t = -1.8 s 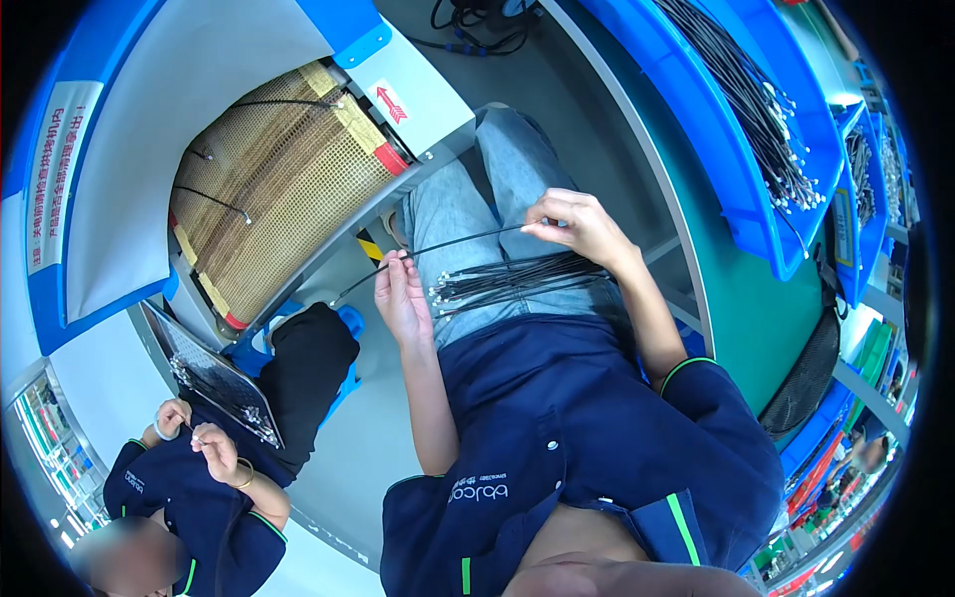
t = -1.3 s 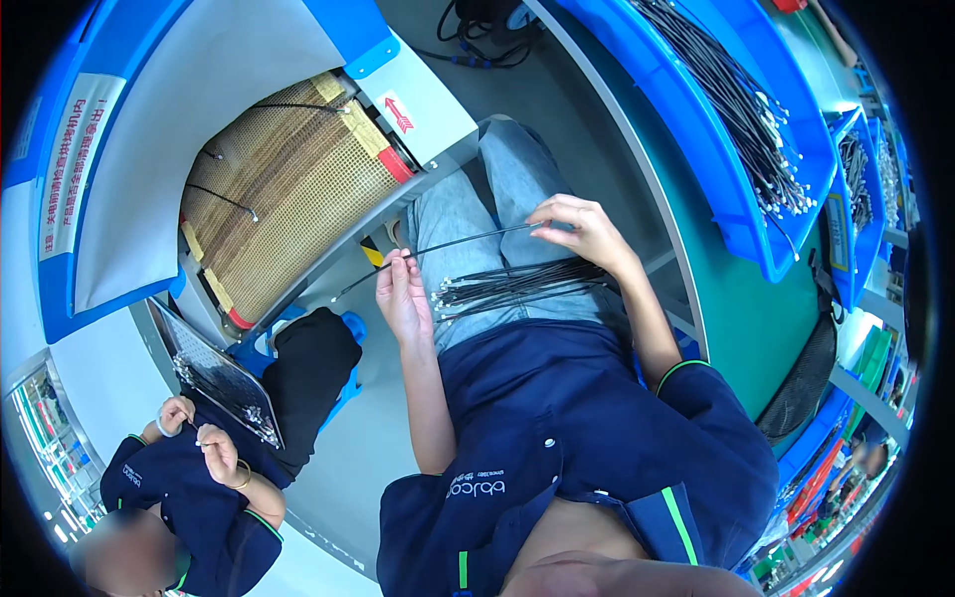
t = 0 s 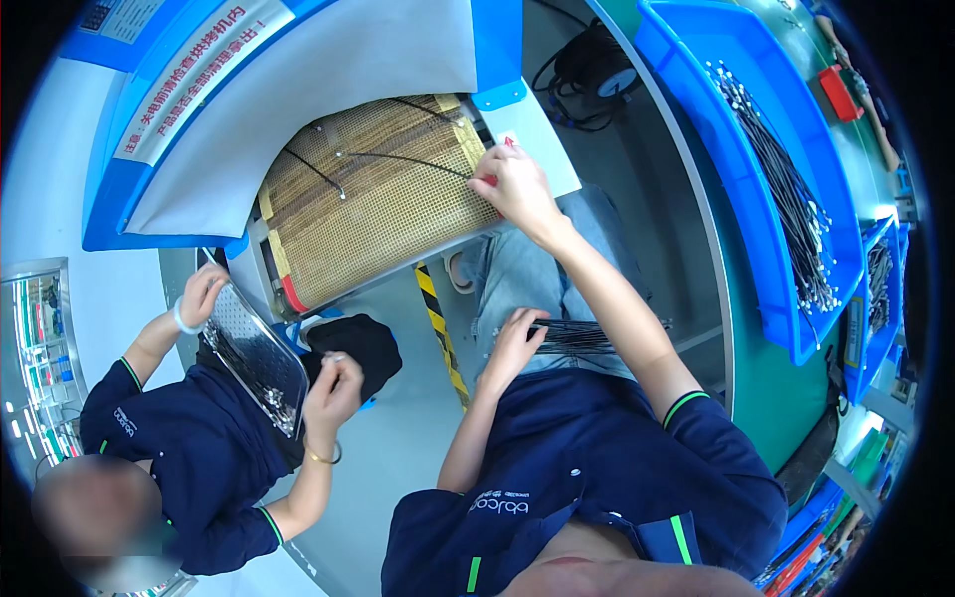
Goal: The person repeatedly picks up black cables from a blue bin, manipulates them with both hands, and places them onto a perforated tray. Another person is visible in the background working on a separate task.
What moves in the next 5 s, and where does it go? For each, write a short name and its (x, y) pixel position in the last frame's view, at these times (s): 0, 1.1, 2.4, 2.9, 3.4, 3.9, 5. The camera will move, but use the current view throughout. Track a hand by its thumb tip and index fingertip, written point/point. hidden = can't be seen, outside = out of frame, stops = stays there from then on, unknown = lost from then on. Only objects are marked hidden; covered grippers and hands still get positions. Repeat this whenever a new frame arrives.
black cable with metal ends: (413, 160) (430, 128) stops
black cable with metal ends: hidden hidden (605, 306) (604, 300) (582, 288) (562, 289) (524, 285)
left hand: (543, 329)/(545, 314) (526, 328)/(526, 312) (541, 318)/(540, 307) (536, 315)/(536, 309) (505, 306)/(503, 298) (534, 296)/(533, 281) (464, 296)/(469, 283)
right hand: (474, 185)/(482, 180) (581, 324)/(583, 317) (558, 318)/(556, 310) (564, 310)/(560, 303) (587, 295)/(581, 284) (563, 296)/(563, 286) (594, 286)/(595, 277)

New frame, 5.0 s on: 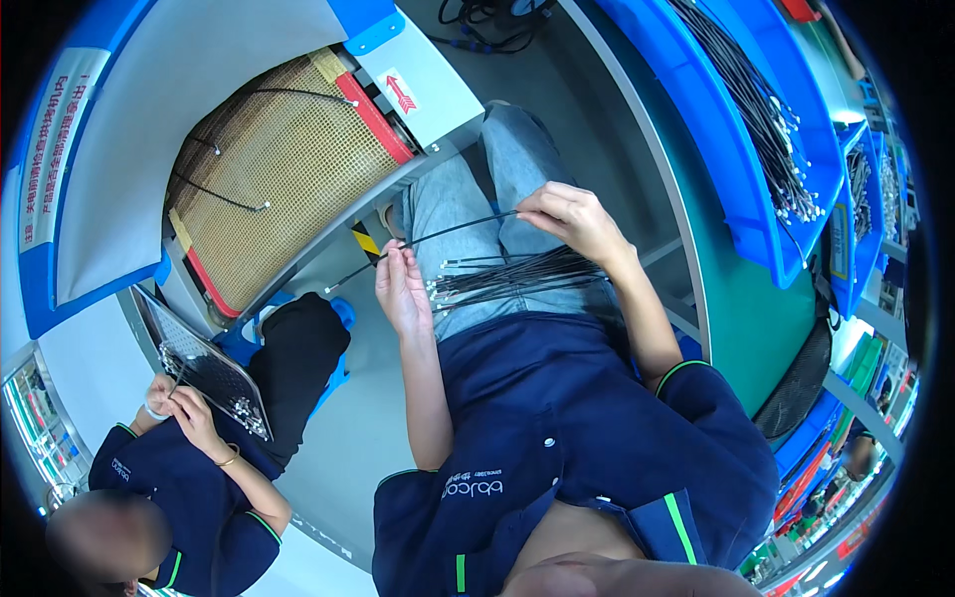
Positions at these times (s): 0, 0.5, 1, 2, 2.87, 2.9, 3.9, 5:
black cable with metal ends: (448, 230) (446, 234) (445, 235) (418, 223) (290, 127) (292, 126) (293, 86) (293, 86)
left hand: (388, 254)/(391, 238) (388, 253)/(391, 239) (394, 251)/(395, 238) (398, 225)/(398, 211) (482, 263)/(481, 251) (483, 263)/(481, 251) (463, 261)/(467, 251) (430, 275)/(433, 265)
right hand: (525, 218)/(524, 208) (529, 227)/(529, 218) (531, 229)/(532, 218) (478, 217)/(479, 204) (347, 129)/(351, 126) (347, 127)/(352, 124) (519, 263)/(518, 253) (545, 262)/(541, 255)

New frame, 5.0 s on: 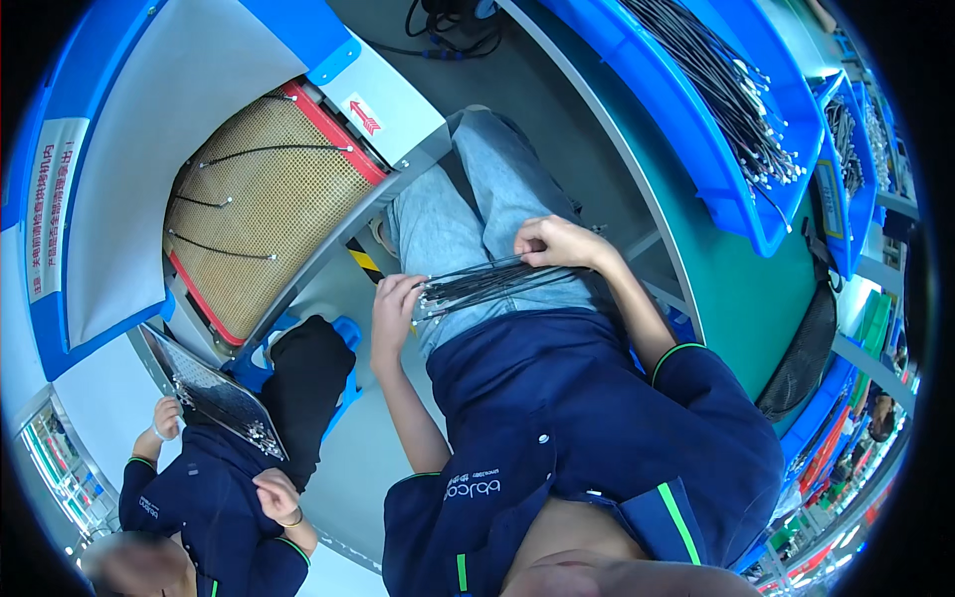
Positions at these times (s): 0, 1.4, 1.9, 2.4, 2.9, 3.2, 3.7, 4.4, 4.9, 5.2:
black cable with metal ends: hidden (546, 228) (540, 213) (538, 214) (528, 216) (502, 216) (471, 214) (424, 224) stops
left hand: (419, 288)/(422, 278) (452, 265)/(448, 255) (450, 265)/(444, 258) (445, 267)/(441, 259) (425, 265)/(422, 257) (403, 256)/(399, 249) (419, 239)/(408, 223) (380, 245)/(380, 233) (370, 253)/(369, 240) (373, 252)/(373, 240)
right hand: (530, 261)/(525, 254) (479, 256)/(473, 249) (486, 250)/(480, 243) (485, 249)/(479, 243) (480, 246)/(473, 238) (502, 223)/(492, 213) (473, 222)/(472, 209) (494, 207)/(496, 198) stops

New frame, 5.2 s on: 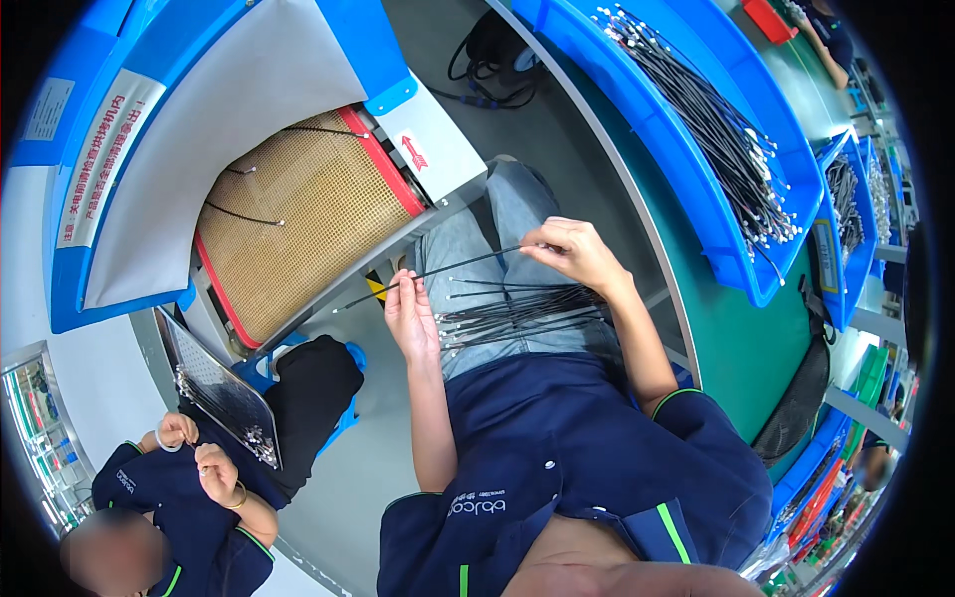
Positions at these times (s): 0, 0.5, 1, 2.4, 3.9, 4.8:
black cable with metal ends: (454, 264) (450, 269) (458, 263) (289, 184) (366, 154) (366, 154)
left hand: (401, 281)/(403, 270) (402, 281)/(402, 269) (421, 269)/(422, 258) (486, 297)/(484, 279) (473, 302)/(475, 297) (469, 300)/(470, 293)
right hand: (527, 251)/(529, 245) (529, 259)/(534, 246) (539, 234)/(535, 225) (356, 188)/(364, 183) (508, 295)/(501, 285) (506, 288)/(502, 280)

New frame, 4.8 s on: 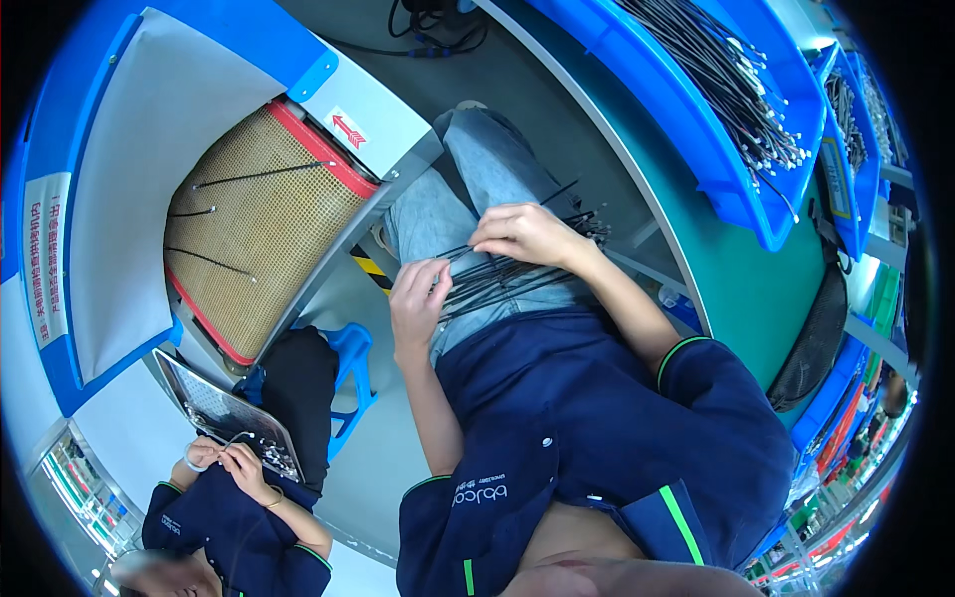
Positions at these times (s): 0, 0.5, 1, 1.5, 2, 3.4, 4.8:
black cable with metal ends: (510, 224) (515, 222) (508, 219) (481, 236) (447, 226) (440, 233) (426, 236)
left hand: (447, 269)/(445, 263) (445, 270)/(442, 264) (429, 260)/(420, 252) (436, 250)/(436, 237) (383, 266)/(383, 253) (376, 271)/(377, 258) (386, 252)/(386, 240)
right hand: (482, 250)/(477, 242) (477, 256)/(470, 248) (502, 229)/(497, 218) (474, 244)/(471, 232) (513, 208)/(513, 198) (516, 210)/(517, 204) (484, 224)/(486, 211)

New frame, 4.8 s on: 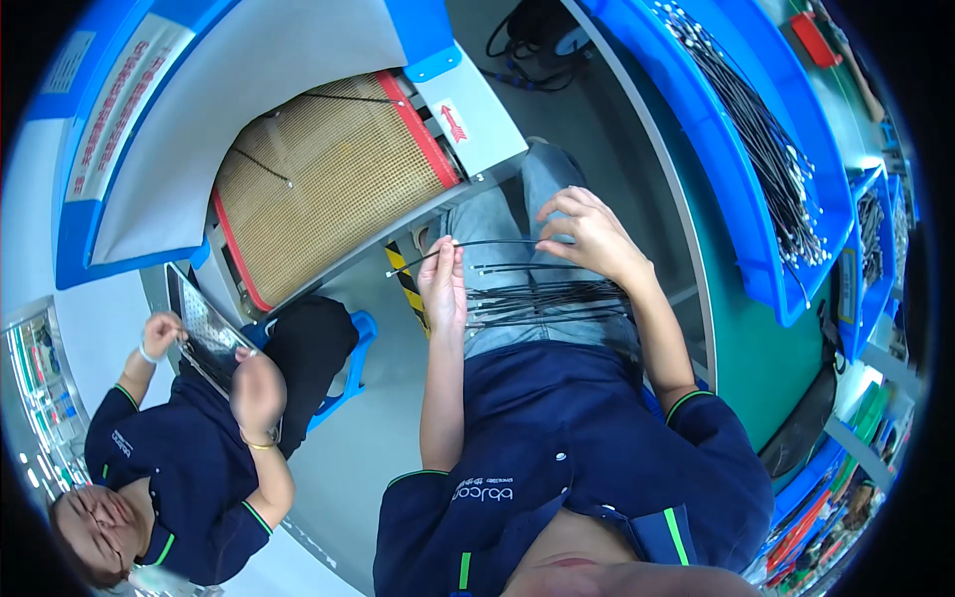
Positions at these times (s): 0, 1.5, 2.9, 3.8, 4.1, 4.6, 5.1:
black cable with metal ends: (492, 242) (342, 140) (354, 122) stops
left hand: (443, 248)/(446, 237) (515, 279)/(520, 264) (507, 287)/(505, 273) (494, 278)/(491, 271) stops
right hand: (545, 248)/(550, 237) (392, 152)/(401, 147) (554, 278)/(553, 271) (529, 271)/(529, 263) (540, 265)/(537, 257) stops

